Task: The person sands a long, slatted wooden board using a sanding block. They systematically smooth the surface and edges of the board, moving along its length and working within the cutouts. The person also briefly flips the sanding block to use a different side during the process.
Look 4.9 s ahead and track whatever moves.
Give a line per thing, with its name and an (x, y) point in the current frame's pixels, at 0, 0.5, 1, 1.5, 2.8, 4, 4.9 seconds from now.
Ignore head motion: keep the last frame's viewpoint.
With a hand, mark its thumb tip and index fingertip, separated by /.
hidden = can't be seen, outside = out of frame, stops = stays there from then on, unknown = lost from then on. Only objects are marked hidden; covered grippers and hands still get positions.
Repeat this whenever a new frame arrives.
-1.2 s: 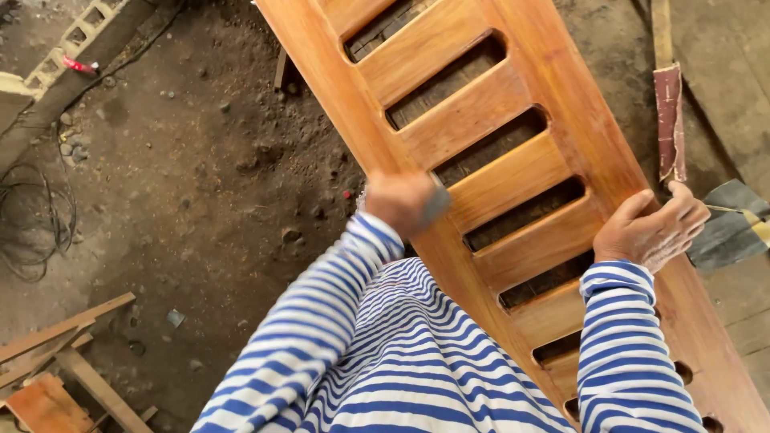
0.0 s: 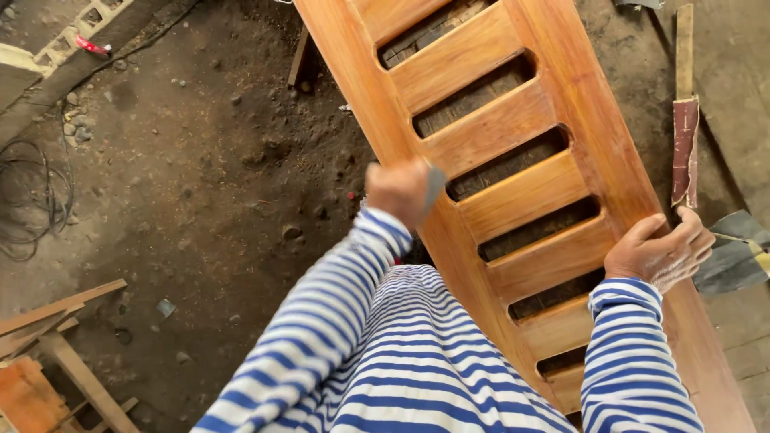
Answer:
grey folded sandpaper sanding block: (433, 188) (417, 277) (466, 281) (469, 271) (419, 199) (418, 149) (408, 126)
left hand: (435, 172)/(420, 180) (412, 258)/(406, 259) (452, 282)/(449, 269) (327, 257)/(328, 251) (368, 368)/(369, 365) (341, 318)/(343, 313) (333, 310)/(334, 303)
right hand: (662, 220)/(678, 213) (644, 264)/(662, 245) (467, 274)/(472, 283) (467, 266)/(482, 253) (402, 141)/(418, 167) (405, 95)/(422, 119) (396, 67)/(410, 88)

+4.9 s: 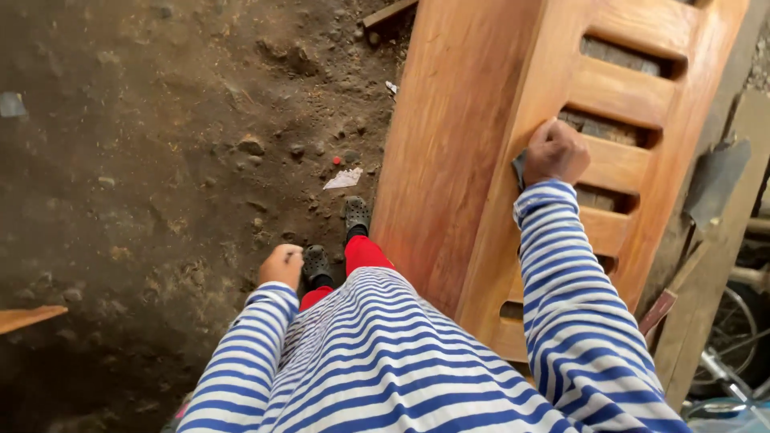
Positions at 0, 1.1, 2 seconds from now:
grey folded sandpaper sanding block: (520, 168) (532, 123) (475, 254)
left hand: (297, 257)/(300, 251) (300, 250)/(304, 245) (276, 270)/(277, 267)
right hand: (557, 123)/(551, 146) (570, 73)/(562, 98) (508, 206)/(501, 233)

